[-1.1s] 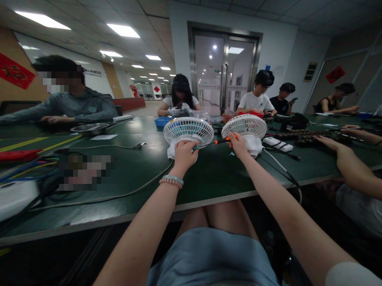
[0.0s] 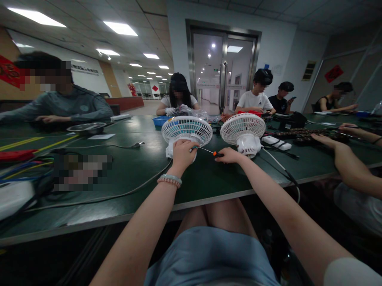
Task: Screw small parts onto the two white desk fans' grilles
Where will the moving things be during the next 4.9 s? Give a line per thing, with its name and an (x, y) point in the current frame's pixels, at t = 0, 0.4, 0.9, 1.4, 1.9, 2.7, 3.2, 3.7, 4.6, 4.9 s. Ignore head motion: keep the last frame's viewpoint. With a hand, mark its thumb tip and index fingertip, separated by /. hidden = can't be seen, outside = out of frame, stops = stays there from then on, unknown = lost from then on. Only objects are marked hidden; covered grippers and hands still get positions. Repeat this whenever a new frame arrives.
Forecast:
orange and black screwdriver: (217, 154) (220, 154) (220, 155) hidden hidden (224, 156) (225, 158) stops
left hand: (196, 149)/(199, 146) (197, 149)/(199, 146) (196, 149)/(199, 146) (196, 149)/(199, 144) (196, 149)/(198, 144) (195, 151)/(197, 141) (173, 144)/(170, 136) (171, 144)/(168, 140) (181, 138)/(164, 130) (185, 141)/(162, 130)
right hand: (216, 161)/(220, 162) (221, 159)/(219, 156) (224, 158)/(217, 156) (223, 158)/(217, 156) (223, 159)/(217, 156) (224, 160)/(217, 157) (224, 160)/(219, 156) (203, 139)/(199, 148) (194, 160)/(193, 155) (195, 161)/(193, 151)

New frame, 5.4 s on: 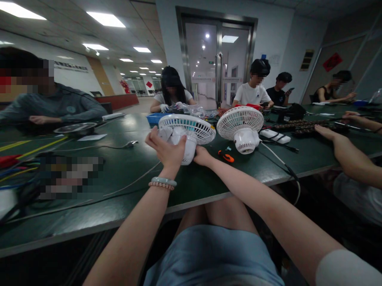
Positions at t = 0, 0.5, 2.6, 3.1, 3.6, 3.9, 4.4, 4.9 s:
white desk fan with teal blades: (186, 137) (187, 137) (183, 135) (177, 133) stops
left hand: (183, 139)/(157, 127) (188, 140)/(162, 127) (169, 138)/(166, 141) (166, 140)/(160, 146) (164, 141)/(159, 146) (164, 141)/(155, 145) stops
right hand: (192, 158)/(188, 149) (191, 160)/(187, 150) (195, 158)/(192, 155) (194, 157)/(191, 156) (191, 157)/(189, 154) (193, 151)/(191, 150) (213, 149)/(214, 148) (210, 146)/(210, 143)

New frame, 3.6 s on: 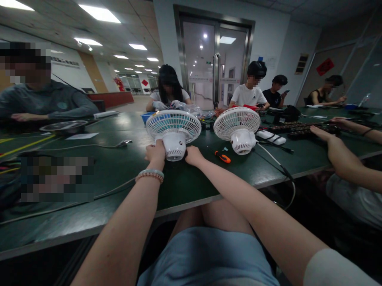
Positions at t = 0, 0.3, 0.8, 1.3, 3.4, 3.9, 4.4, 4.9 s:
left hand: (160, 140)/(154, 146) (159, 141)/(150, 144) (159, 142)/(150, 141) (159, 143)/(151, 142) (217, 143)/(219, 139) (219, 151)/(223, 142) (219, 154)/(222, 151) (217, 153)/(221, 153)
right hand: (187, 157)/(185, 154) (189, 151)/(187, 151) (210, 150)/(210, 148) (207, 146)/(206, 144) unknown

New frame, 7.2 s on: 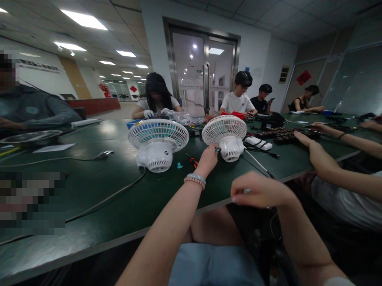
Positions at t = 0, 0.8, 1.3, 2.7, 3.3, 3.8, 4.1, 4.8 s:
right hand: (234, 202)/(236, 204) (232, 133)/(236, 139) (229, 137)/(232, 142) (229, 136)/(232, 142) (228, 136)/(232, 142) (228, 136)/(231, 142) (228, 136)/(230, 142) (220, 150)/(219, 147)

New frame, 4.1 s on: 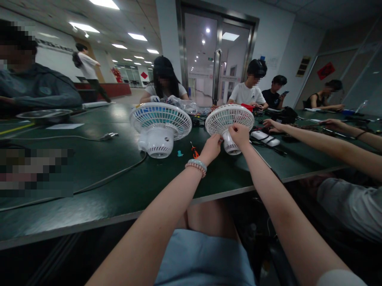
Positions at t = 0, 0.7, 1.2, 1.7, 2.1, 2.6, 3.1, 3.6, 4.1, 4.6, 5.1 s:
left hand: (220, 142)/(223, 141) (218, 142)/(221, 138) (218, 142)/(220, 140) (210, 142)/(214, 138) (204, 146)/(206, 144) (209, 150)/(210, 153) (210, 150)/(211, 152) (214, 140)/(216, 141) (217, 140)/(219, 141) stops
right hand: (231, 127)/(232, 134) (222, 141)/(220, 138) (222, 143)/(220, 140) stops

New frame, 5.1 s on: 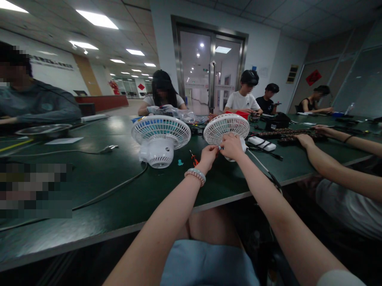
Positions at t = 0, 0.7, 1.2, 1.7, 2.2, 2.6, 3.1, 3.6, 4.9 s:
orange and black screwdriver: (194, 159) (194, 159) (194, 159) (187, 159) (189, 153) (191, 148) (193, 149) (194, 152) (197, 151)
left hand: (219, 148)/(219, 149) (218, 148)/(220, 150) (216, 152)/(217, 149) (210, 167)/(205, 161) (201, 160)/(202, 158) (195, 145)/(188, 141) (191, 144)/(187, 143) (194, 145)/(190, 145) (189, 145)/(187, 142)

